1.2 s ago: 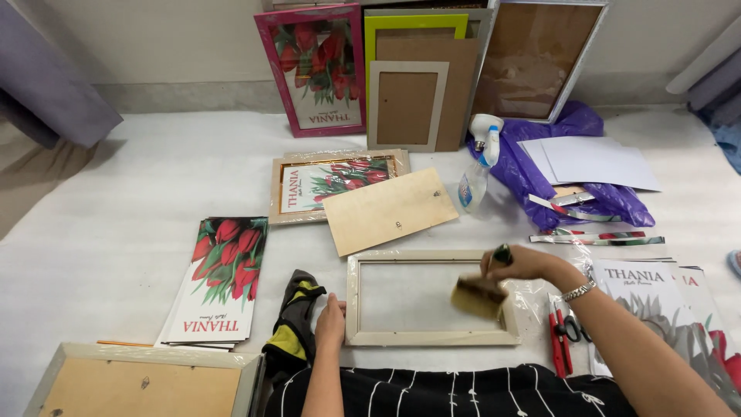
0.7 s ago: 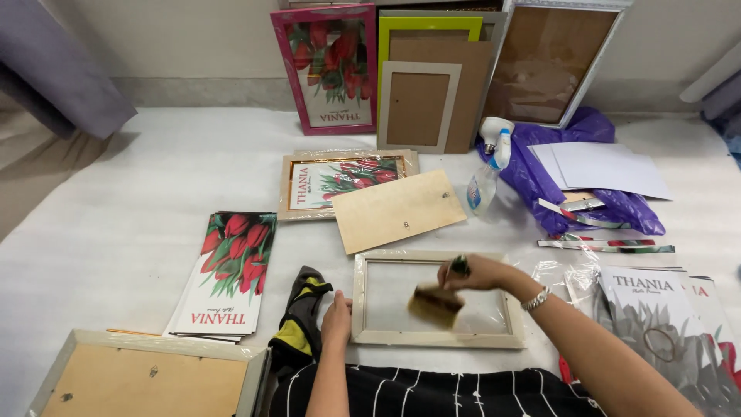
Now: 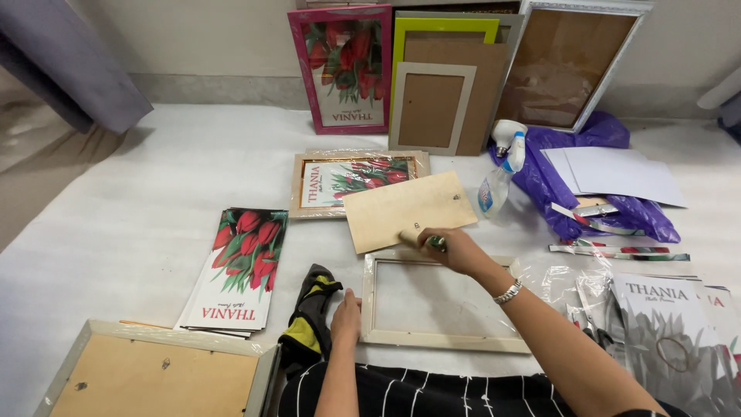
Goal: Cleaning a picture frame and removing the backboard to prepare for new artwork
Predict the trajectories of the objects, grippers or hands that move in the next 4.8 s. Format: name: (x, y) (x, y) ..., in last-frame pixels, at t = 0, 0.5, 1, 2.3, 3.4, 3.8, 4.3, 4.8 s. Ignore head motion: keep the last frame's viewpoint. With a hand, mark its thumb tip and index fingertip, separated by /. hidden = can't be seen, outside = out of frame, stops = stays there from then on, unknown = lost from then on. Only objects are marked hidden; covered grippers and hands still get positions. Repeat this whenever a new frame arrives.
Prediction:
wide paintbrush with dark green handle: (424, 241) (440, 233) (460, 258) (480, 288) (494, 301) (391, 287) (406, 245) (415, 282)
left hand: (347, 292)/(365, 306) (348, 292)/(366, 306) (350, 289)/(364, 303) (337, 292)/(345, 292) (330, 289)/(344, 285) stops
right hand: (425, 255)/(421, 247) (438, 239)/(439, 232) (457, 266)/(462, 257) (466, 291)/(476, 280) (486, 307)/(496, 293) (397, 280)/(396, 279) (407, 239)/(409, 236) (418, 276)/(420, 271)

